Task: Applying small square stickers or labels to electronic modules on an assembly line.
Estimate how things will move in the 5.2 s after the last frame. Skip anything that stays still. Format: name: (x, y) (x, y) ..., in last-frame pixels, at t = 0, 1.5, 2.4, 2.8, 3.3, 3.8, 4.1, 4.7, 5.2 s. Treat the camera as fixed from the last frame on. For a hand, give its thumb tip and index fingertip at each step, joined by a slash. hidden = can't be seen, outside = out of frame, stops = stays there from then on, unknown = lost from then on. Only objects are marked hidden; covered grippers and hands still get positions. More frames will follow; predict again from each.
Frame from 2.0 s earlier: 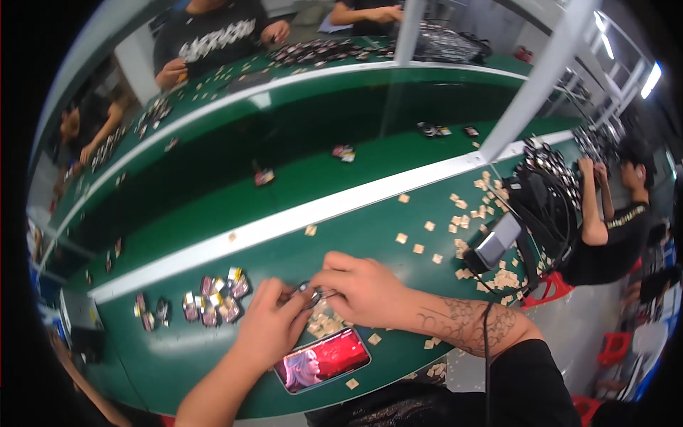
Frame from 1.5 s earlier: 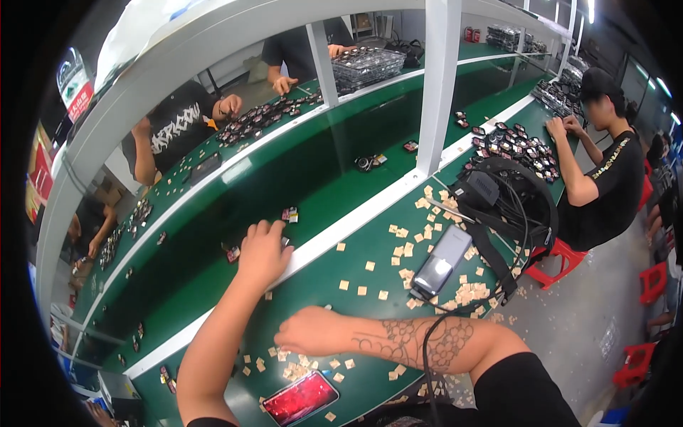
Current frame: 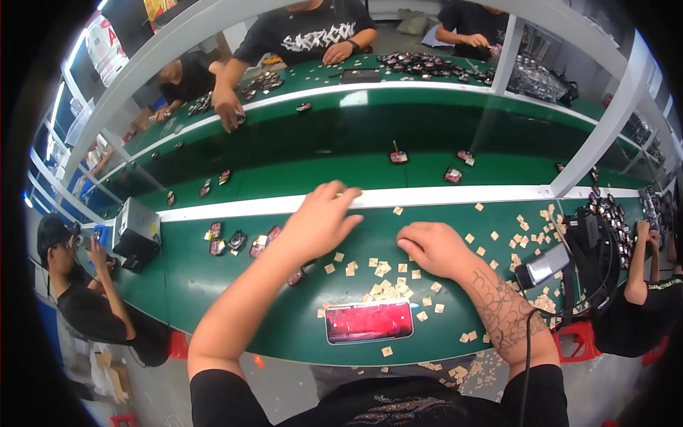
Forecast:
pair of black electronic modules: (215, 183) (210, 186) (224, 188) (229, 231) (223, 238) stops
black electronic module with battery: hidden (286, 240) (286, 240) (286, 240) (293, 240) (321, 217) (371, 242) (363, 246) (362, 253)
left hand: (356, 221)/(358, 195) (263, 178)/(260, 164) (237, 193)/(230, 181) (240, 237)/(229, 220) (300, 263)/(303, 226) (323, 222)/(326, 208) (377, 259)/(382, 236) (360, 285)/(368, 241) (359, 281)/(368, 246)
right hand: (403, 242)/(403, 241) (408, 246)/(408, 246) (414, 241)/(414, 242) (409, 246)/(409, 245) (407, 247)/(406, 243) (409, 233)/(403, 231) (408, 244)/(404, 240) (400, 254)/(389, 245) (402, 268)/(393, 258)

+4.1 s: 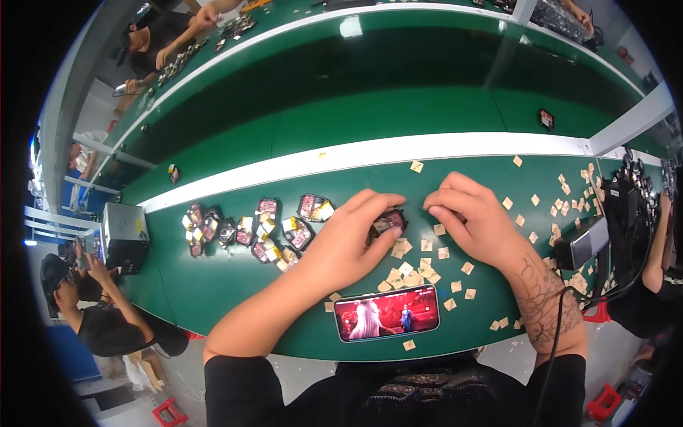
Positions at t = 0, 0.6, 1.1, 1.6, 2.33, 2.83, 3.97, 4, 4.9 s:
black electronic module with battery: (388, 223) (377, 227) (376, 240) (377, 243) (387, 246) (385, 243) (386, 237) (388, 237) (289, 117)
left hand: (395, 231)/(400, 200) (375, 263)/(383, 208) (374, 260)/(382, 217) (384, 251)/(389, 220) (387, 263)/(393, 244) (387, 262)/(392, 242) (384, 254)/(397, 236) (385, 254)/(397, 235) (301, 130)/(298, 108)
right hand: (435, 210)/(429, 205) (425, 227)/(411, 216) (429, 245)/(416, 233) (423, 243)/(418, 234) (418, 244)/(408, 230) (413, 245)/(402, 229) (448, 211)/(442, 203) (450, 208)/(444, 201) (458, 213)/(458, 211)

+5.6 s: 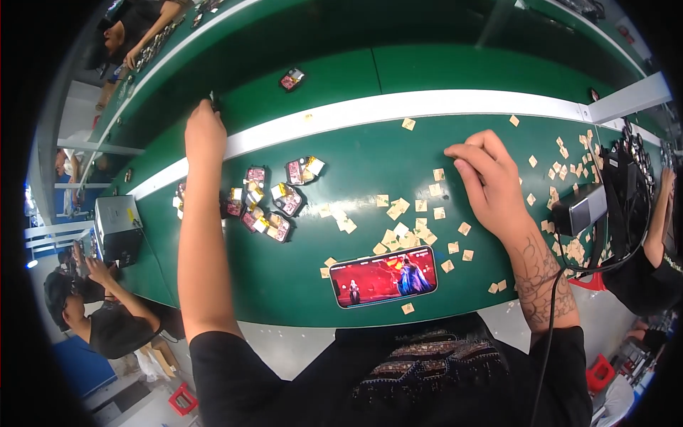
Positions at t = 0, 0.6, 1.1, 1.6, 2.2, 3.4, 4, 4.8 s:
black electronic module with battery: (212, 104) (393, 201) (387, 201) (382, 205) (383, 204) (373, 208) (363, 212) (360, 214)
left hand: (215, 112)/(210, 107) (379, 228)/(391, 198) (389, 227)/(397, 190) (391, 229)/(396, 193) (390, 233)/(397, 216) (385, 230)/(391, 200) (390, 228)/(391, 191) (388, 230)/(388, 190)
right hand: (457, 162)/(450, 154) (426, 227)/(412, 216) (443, 214)/(421, 198) (431, 214)/(417, 201) (427, 217)/(420, 201) (414, 215)/(402, 193) stops

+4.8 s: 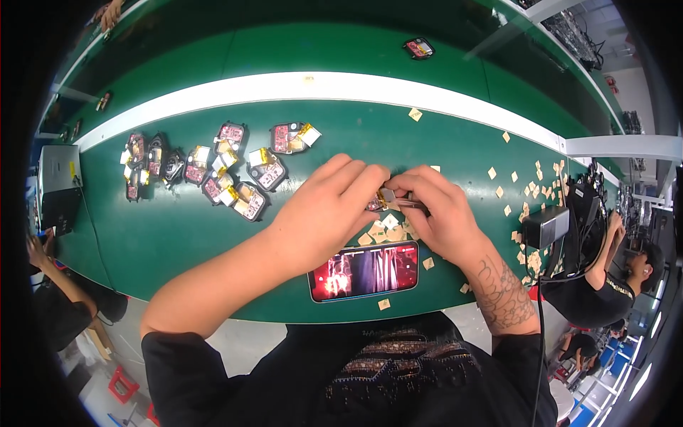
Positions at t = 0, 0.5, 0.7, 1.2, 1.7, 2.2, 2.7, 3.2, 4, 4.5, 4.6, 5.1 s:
black electronic module with battery: (381, 200) (382, 200) (390, 200) (411, 97) (383, 19) stops
black electronic module with battery: (291, 138) (291, 138) (291, 138) (291, 138) (291, 138) (366, 159) (372, 183) (368, 185) (378, 186) (383, 186) (383, 188) (378, 188)
left hand: (371, 219)/(386, 177) (371, 218)/(379, 178) (371, 215)/(381, 178) (370, 109)/(370, 91) (296, 119)/(307, 65) (353, 177)/(384, 131) (365, 202)/(385, 157) (362, 205)/(376, 164) (367, 208)/(376, 182) (364, 206)/(378, 179) (364, 207)/(377, 179) (363, 211)/(376, 193)
right hand: (398, 204)/(391, 184) (390, 198)/(386, 185) (394, 186)/(395, 176) (419, 169)/(424, 137) (448, 163)/(447, 162) (435, 174)/(439, 174) (405, 206)/(393, 188) (394, 208)/(390, 188) (398, 199)/(392, 186) (403, 192)/(393, 172) stops

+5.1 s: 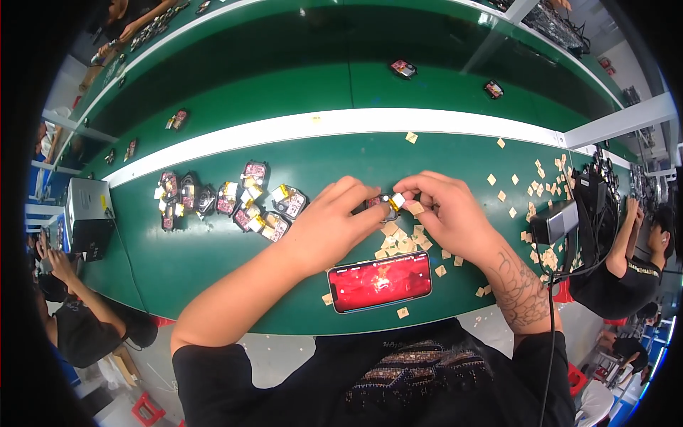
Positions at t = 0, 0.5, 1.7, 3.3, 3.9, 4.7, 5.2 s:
black electronic module with battery: (384, 206) (388, 208) (384, 211) (381, 63) stops
black electronic module with battery: (177, 120) (177, 120) (177, 120) (291, 111) (380, 203) (374, 202) (379, 207)
left hand: (376, 229)/(385, 211) (374, 233)/(382, 213) (378, 230)/(382, 206) (291, 130)/(304, 97) (371, 222)/(387, 179) (373, 225)/(372, 192) (371, 230)/(376, 197)
right hand: (414, 207)/(400, 189) (413, 215)/(398, 201) (396, 205)/(393, 193) (444, 163)/(434, 157) (398, 207)/(381, 200) (405, 215)/(398, 205) (391, 206)/(387, 189)

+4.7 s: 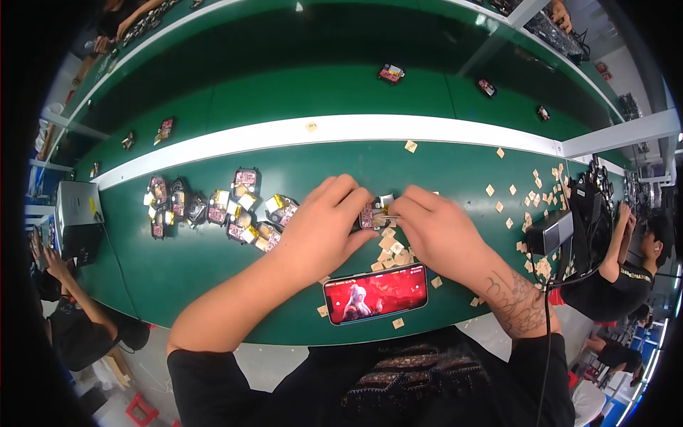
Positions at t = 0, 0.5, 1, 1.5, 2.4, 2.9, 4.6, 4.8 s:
black electronic module with battery: (372, 216) (384, 221) (384, 219) (375, 229) (393, 227) (350, 77) stops
black electronic module with battery: (283, 210) (283, 210) (283, 210) (283, 210) (283, 210) (283, 210) (377, 215) (373, 216)
left hand: (368, 234)/(368, 201) (367, 240)/(372, 207) (369, 241)/(373, 224) (369, 241)/(372, 213) (371, 236)/(378, 220) (299, 102)/(296, 69) (367, 231)/(381, 197) (367, 231)/(380, 194)
right hand: (402, 225)/(395, 214) (387, 215)/(383, 198) (401, 222)/(391, 208) (388, 225)/(380, 208) (444, 184)/(439, 179) (444, 180)/(439, 176) (405, 229)/(396, 216) (403, 229)/(397, 215)

